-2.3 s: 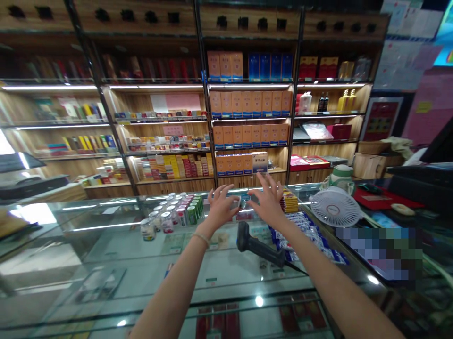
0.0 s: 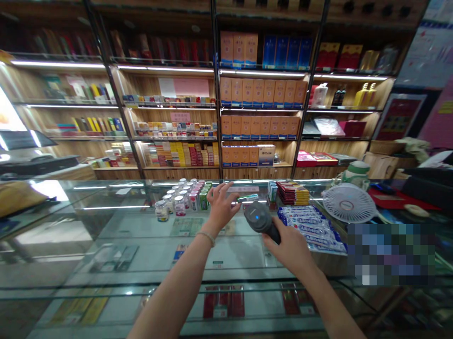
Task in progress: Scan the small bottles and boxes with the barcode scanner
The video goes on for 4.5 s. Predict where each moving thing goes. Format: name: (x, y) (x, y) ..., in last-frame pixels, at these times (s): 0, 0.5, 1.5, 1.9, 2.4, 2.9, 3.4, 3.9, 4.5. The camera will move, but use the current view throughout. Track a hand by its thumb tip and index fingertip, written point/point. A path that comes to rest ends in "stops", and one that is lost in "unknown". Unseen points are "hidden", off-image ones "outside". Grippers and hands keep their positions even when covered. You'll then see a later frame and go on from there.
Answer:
black handheld barcode scanner: (265, 224) (267, 225) (261, 224) (260, 229) (263, 237) stops
small teal gum box: (247, 198) (247, 198) (245, 197) (244, 196) (243, 195) (240, 192) (243, 195) (243, 194) (229, 195)
left hand: (239, 203)/(238, 199) (238, 202)/(238, 199) (237, 203)/(236, 198) (236, 203)/(236, 198) (235, 201)/(234, 195) (234, 199)/(232, 194) (238, 203)/(238, 199) (240, 198)/(239, 193) (226, 198)/(225, 196)
right hand: (267, 234)/(267, 224) (271, 239)/(271, 228) (260, 231)/(264, 220) (255, 241)/(261, 223) (252, 201)/(257, 189) (250, 198)/(249, 188) (248, 192)/(248, 190) (247, 196)/(246, 194) (232, 196)/(234, 195)

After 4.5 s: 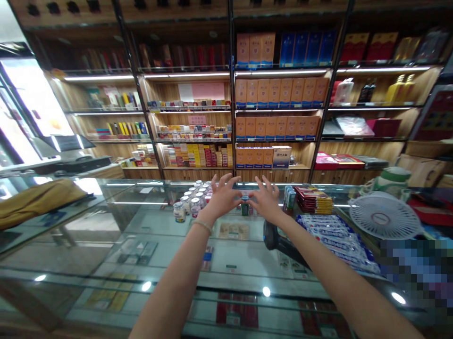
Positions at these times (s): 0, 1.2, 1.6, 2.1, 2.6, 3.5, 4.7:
small teal gum box: (245, 199) (232, 193) (230, 191) stops
left hand: (241, 202)/(241, 200) (229, 191)/(229, 190) (228, 188)/(228, 187) (229, 188)/(228, 187) (231, 185)/(231, 174) (256, 185)/(257, 178) (288, 201)/(289, 185)
right hand: (248, 200)/(250, 199) (234, 191)/(236, 189) (232, 187)/(233, 184) (232, 187)/(233, 183) (235, 188)/(235, 175) (272, 189)/(270, 179) (293, 199)/(293, 185)

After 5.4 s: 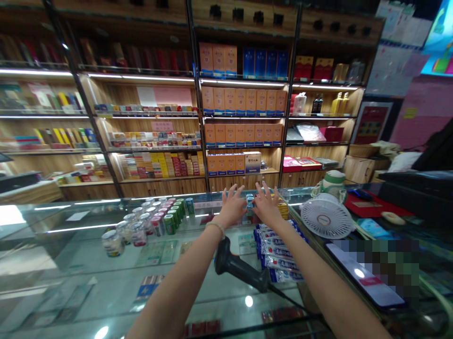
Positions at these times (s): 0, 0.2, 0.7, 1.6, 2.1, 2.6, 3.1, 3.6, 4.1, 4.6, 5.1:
black handheld barcode scanner: (239, 267) (239, 267) (239, 267) (239, 267) (239, 267) (236, 259) (234, 256) (233, 265) (231, 266) (228, 262) (226, 264)
small teal gum box: (250, 204) (247, 200) (229, 212) (216, 222) (214, 225) (216, 223) (214, 221) (211, 220) stops
left hand: (246, 211)/(246, 208) (242, 206)/(242, 204) (225, 216)/(225, 211) (201, 229)/(201, 224) (200, 228)/(199, 225) (201, 230)/(201, 227) (200, 229)/(199, 225) (198, 228)/(196, 224) stops
right hand: (255, 206)/(254, 204) (250, 204)/(251, 200) (233, 215)/(232, 209) (228, 223)/(226, 218) (225, 251)/(229, 223) (227, 278)/(235, 251) (231, 271)/(233, 259) (234, 285)/(232, 265) (229, 282)/(228, 262) (224, 275)/(230, 256) (220, 279)/(230, 257)

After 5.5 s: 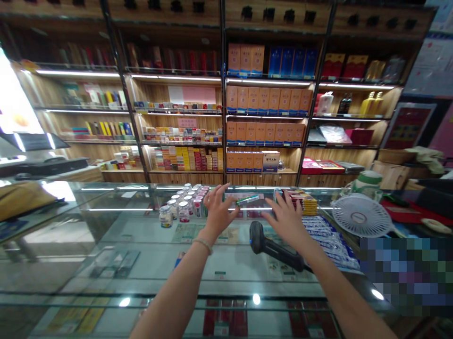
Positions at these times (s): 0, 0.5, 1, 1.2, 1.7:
left hand: (237, 206)/(236, 203) (237, 205)/(235, 201) (245, 213)/(241, 210) (244, 212)/(242, 203) (244, 207)/(243, 202)
right hand: (264, 213)/(265, 202) (256, 203)/(254, 193) (255, 200)/(254, 197) (255, 200)/(255, 197) (253, 205)/(252, 202)

